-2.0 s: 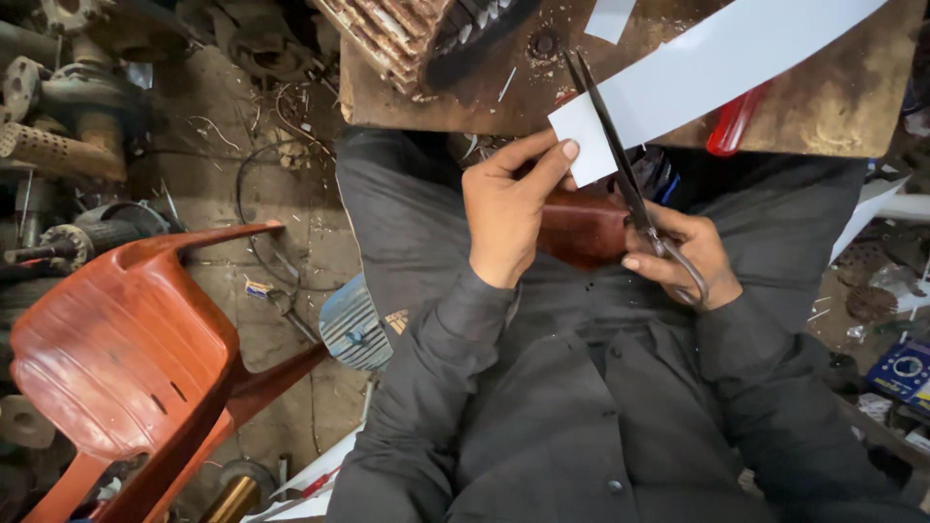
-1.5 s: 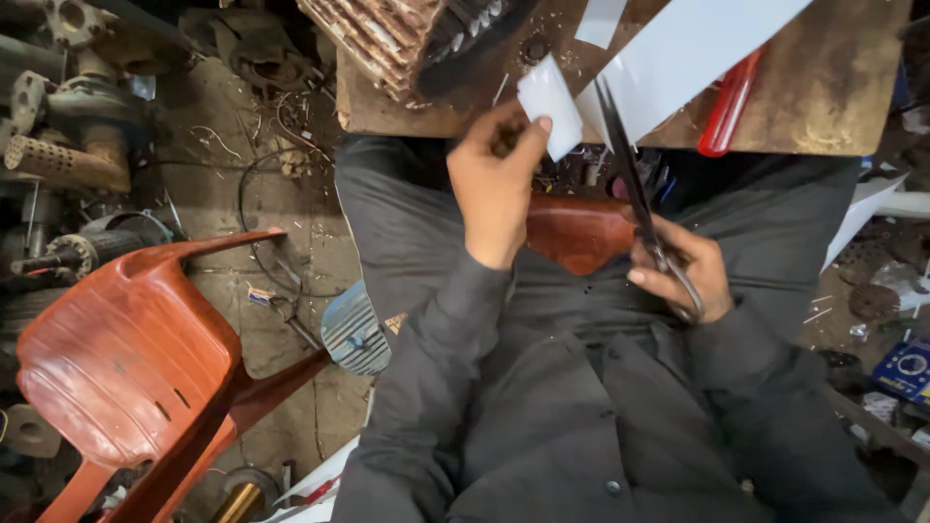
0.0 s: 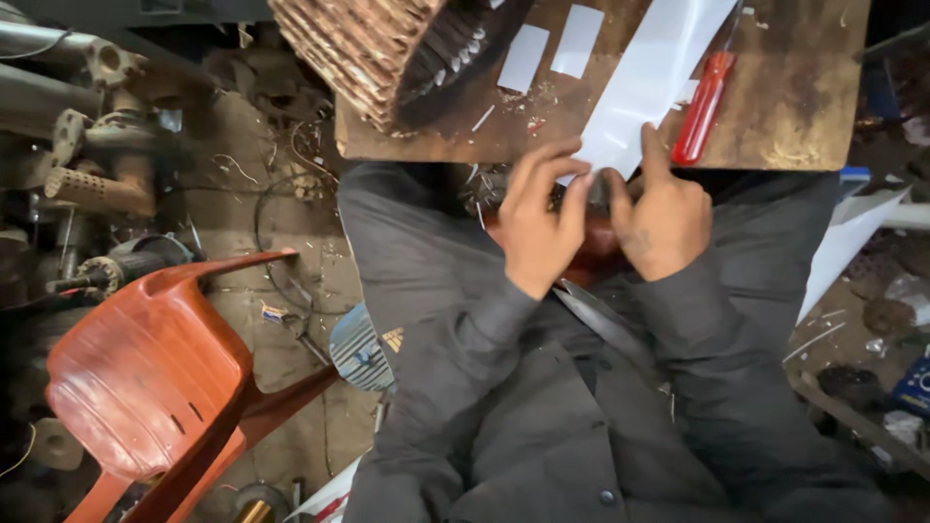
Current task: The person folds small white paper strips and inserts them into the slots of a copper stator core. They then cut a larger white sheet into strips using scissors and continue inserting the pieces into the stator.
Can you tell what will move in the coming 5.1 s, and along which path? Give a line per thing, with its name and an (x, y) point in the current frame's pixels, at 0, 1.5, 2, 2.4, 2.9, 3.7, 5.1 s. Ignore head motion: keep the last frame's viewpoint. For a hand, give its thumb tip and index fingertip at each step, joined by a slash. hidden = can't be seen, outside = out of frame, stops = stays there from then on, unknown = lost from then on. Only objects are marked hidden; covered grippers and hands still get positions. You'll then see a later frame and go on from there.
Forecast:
large metal scissors: (613, 331) (613, 331) (613, 331) (613, 331) (613, 331) (655, 365) (649, 279)
long white paper strip: (651, 73) (742, 119) (751, 121) (737, 116) (730, 110) (684, 110) (709, 120)
small white paper template: (568, 177) (600, 193) (606, 199) (602, 196) (598, 193) (579, 167) (592, 181)
left hand: (583, 180)/(576, 168) (588, 209)/(578, 195) (594, 217)/(583, 201) (593, 217)/(581, 198) (587, 214)/(578, 197) (567, 183)/(562, 168) (579, 194)/(573, 178)
right hand: (611, 175)/(650, 127) (624, 214)/(624, 195) (626, 219)/(622, 201) (626, 216)/(622, 200) (622, 212)/(619, 198) (685, 417)/(687, 357) (645, 336)/(630, 263)

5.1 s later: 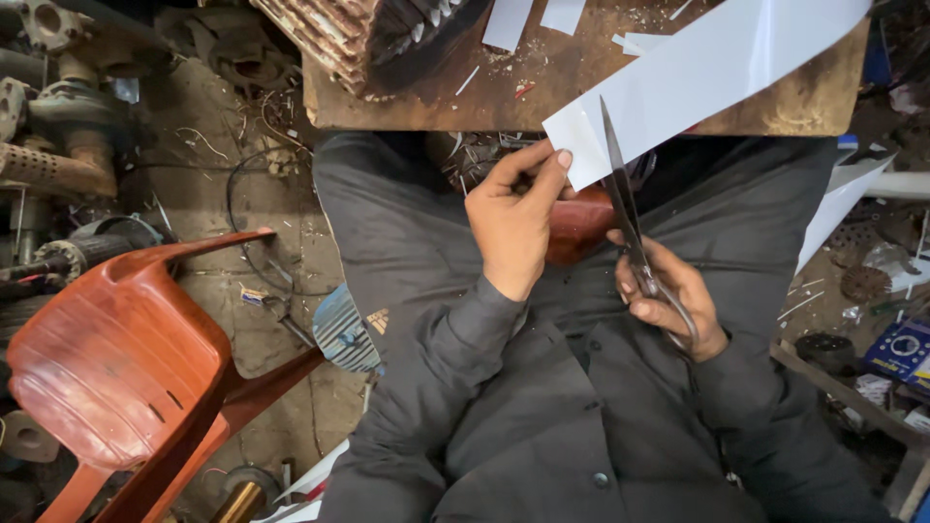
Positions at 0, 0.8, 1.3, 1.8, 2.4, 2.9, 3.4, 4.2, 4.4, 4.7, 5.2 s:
large metal scissors: (636, 250) (633, 241) (629, 212) (625, 192) (636, 284) (614, 303) stops
long white paper strip: (705, 73) (699, 74) (702, 78) (702, 59) (704, 33) (704, 33) (705, 41) (763, 80) (762, 81) (756, 81) (752, 78)
small white paper template: (577, 145) (572, 144) (575, 146) (575, 137) (495, 79) (567, 175) (576, 179) (610, 155) stops
left hand: (563, 160)/(557, 143) (560, 160)/(555, 141) (562, 159)/(558, 141) (560, 150)/(553, 133) (488, 97)/(470, 76) (547, 184)/(548, 178) (560, 189)/(560, 167) (598, 165)/(589, 143) (600, 169)/(587, 138) stops
right hand: (632, 309)/(616, 233) (625, 302)/(620, 238) (629, 279)/(618, 216) (618, 263)/(618, 204) (635, 335)/(649, 267) (649, 290)/(643, 248) (630, 139)/(624, 138) (631, 171)/(627, 159) (629, 171)/(624, 162) stops

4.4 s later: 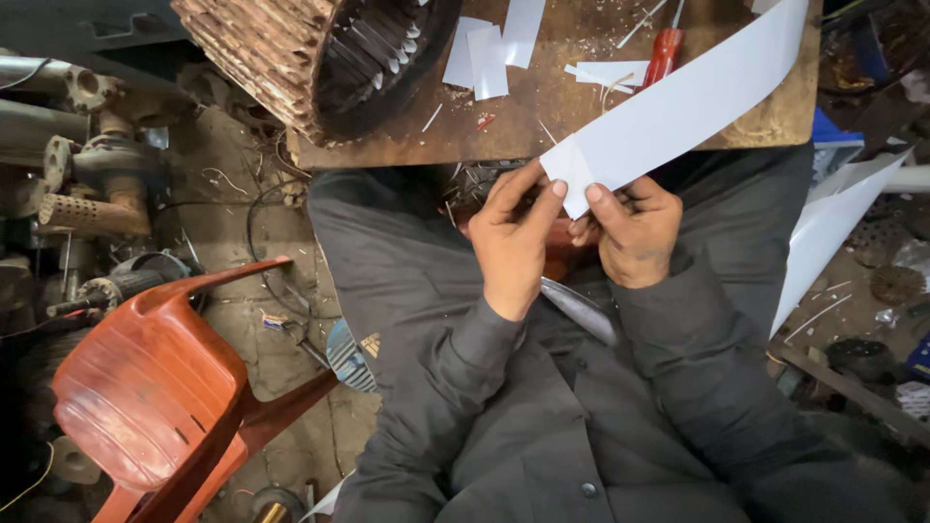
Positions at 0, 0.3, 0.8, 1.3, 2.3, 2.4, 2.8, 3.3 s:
large metal scissors: (581, 312) (581, 312) (581, 312) (581, 312) (628, 349) (631, 347) (636, 308) (588, 230)
long white paper strip: (686, 105) (681, 105) (677, 102) (669, 104) (616, 70) (613, 67) (606, 67) (601, 62)
small white paper template: (570, 176) (566, 177) (568, 175) (566, 177) (528, 145) (529, 137) (526, 127) (524, 130)
left hand: (558, 189)/(546, 161) (552, 189)/(540, 166) (553, 191)/(542, 165) (550, 191)/(540, 165) (519, 153)/(516, 137) (516, 147)/(512, 130) (513, 137)/(509, 118) (512, 140)/(507, 120)
right hand: (593, 189)/(588, 180) (592, 191)/(586, 184) (594, 186)/(585, 181) (591, 186)/(585, 181) (670, 395)/(669, 350) (668, 402)/(670, 343) (677, 366)/(632, 302) (595, 304)/(585, 227)

